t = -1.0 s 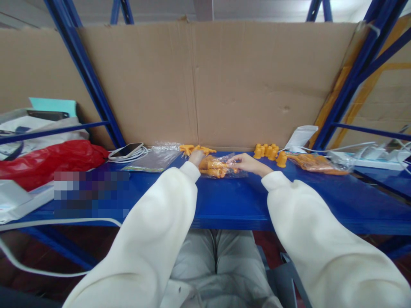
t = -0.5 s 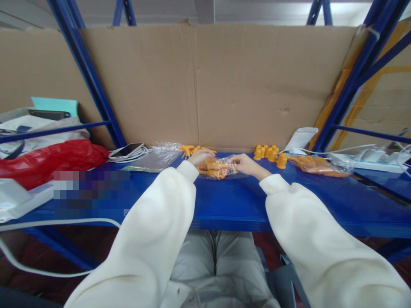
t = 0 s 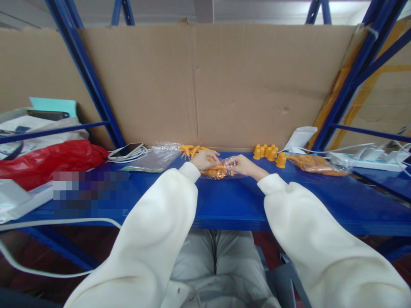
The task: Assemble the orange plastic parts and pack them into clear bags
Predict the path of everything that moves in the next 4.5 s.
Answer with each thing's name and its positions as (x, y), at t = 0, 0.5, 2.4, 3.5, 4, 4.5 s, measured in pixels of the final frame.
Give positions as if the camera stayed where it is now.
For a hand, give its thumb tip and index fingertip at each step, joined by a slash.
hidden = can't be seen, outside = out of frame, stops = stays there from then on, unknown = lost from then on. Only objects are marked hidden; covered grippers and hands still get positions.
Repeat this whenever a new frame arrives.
right hand: (225, 168)/(224, 169) (223, 164)/(222, 162) (220, 171)/(219, 164) (223, 173)/(223, 170) (223, 163)/(224, 167) (236, 157)/(239, 160)

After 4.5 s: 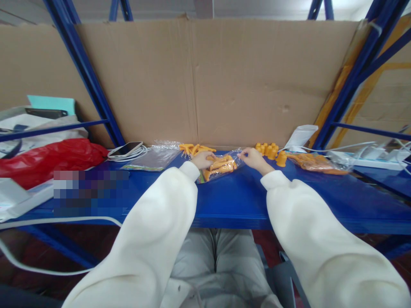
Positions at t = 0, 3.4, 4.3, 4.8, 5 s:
clear bag of orange plastic parts: (220, 166) (223, 177) (223, 178) (224, 175) (224, 175)
right hand: (236, 155)/(239, 159) (236, 159)/(238, 158) (232, 165)/(236, 164) stops

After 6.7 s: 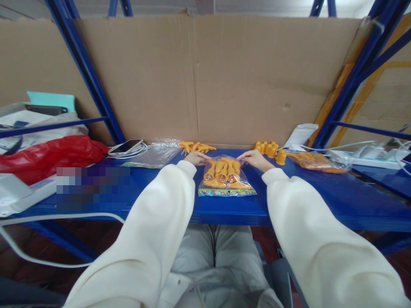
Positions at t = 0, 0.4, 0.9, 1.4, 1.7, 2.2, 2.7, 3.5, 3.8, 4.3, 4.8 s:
left hand: (208, 161)/(211, 160) (210, 159)/(212, 158) (208, 162)/(207, 160) (209, 158)/(209, 161) (214, 157)/(213, 164) (220, 160)/(219, 162) (224, 163)/(226, 159) (224, 161)/(225, 157) (224, 157)/(224, 151) (222, 155)/(224, 156) (222, 154)/(222, 157)
right hand: (238, 159)/(236, 160) (238, 160)/(240, 160) (240, 162)/(240, 160) (244, 160)/(239, 162) (237, 156)/(238, 162) (232, 160)/(221, 156) (234, 162)/(221, 164) (226, 158)/(223, 155) (225, 155)/(222, 152) (227, 155)/(222, 153) (229, 155)/(230, 161)

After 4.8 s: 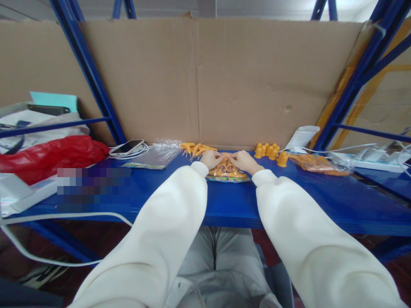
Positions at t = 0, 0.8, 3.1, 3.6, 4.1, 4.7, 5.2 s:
left hand: (222, 156)/(222, 159) (221, 157)/(223, 156) (213, 159)/(217, 161) (213, 157)/(216, 159) (214, 156)/(216, 150) (224, 159)/(228, 157) (224, 160)/(230, 158)
right hand: (230, 157)/(230, 163) (225, 158)/(220, 157) (234, 154)/(230, 152) (231, 158)/(227, 154) unknown

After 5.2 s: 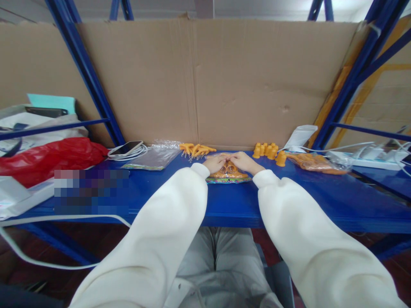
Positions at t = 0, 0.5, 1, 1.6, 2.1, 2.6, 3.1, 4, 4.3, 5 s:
left hand: (224, 160)/(229, 158) (224, 160)/(228, 155) (222, 156)/(225, 150) (221, 159)/(226, 157) (222, 158)/(225, 154) (222, 158)/(226, 158) (223, 159)/(227, 157) (227, 163)/(231, 162) (235, 171)/(234, 158) (215, 164)/(216, 157)
right hand: (231, 157)/(225, 161) (234, 160)/(232, 159) (237, 155)/(234, 158) (229, 160)/(221, 159) (236, 154)/(232, 151) (234, 158)/(234, 161) (236, 155)/(235, 159) (241, 154)/(238, 158) (238, 157)/(238, 159) (245, 152)/(245, 164)

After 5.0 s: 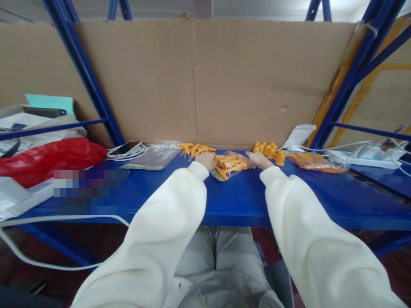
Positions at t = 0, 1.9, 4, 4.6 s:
clear bag of orange plastic parts: (230, 164) hidden hidden (316, 156)
left hand: (215, 163)/(216, 156) (212, 153)/(214, 148) (216, 159)/(217, 153) (218, 162)/(221, 163)

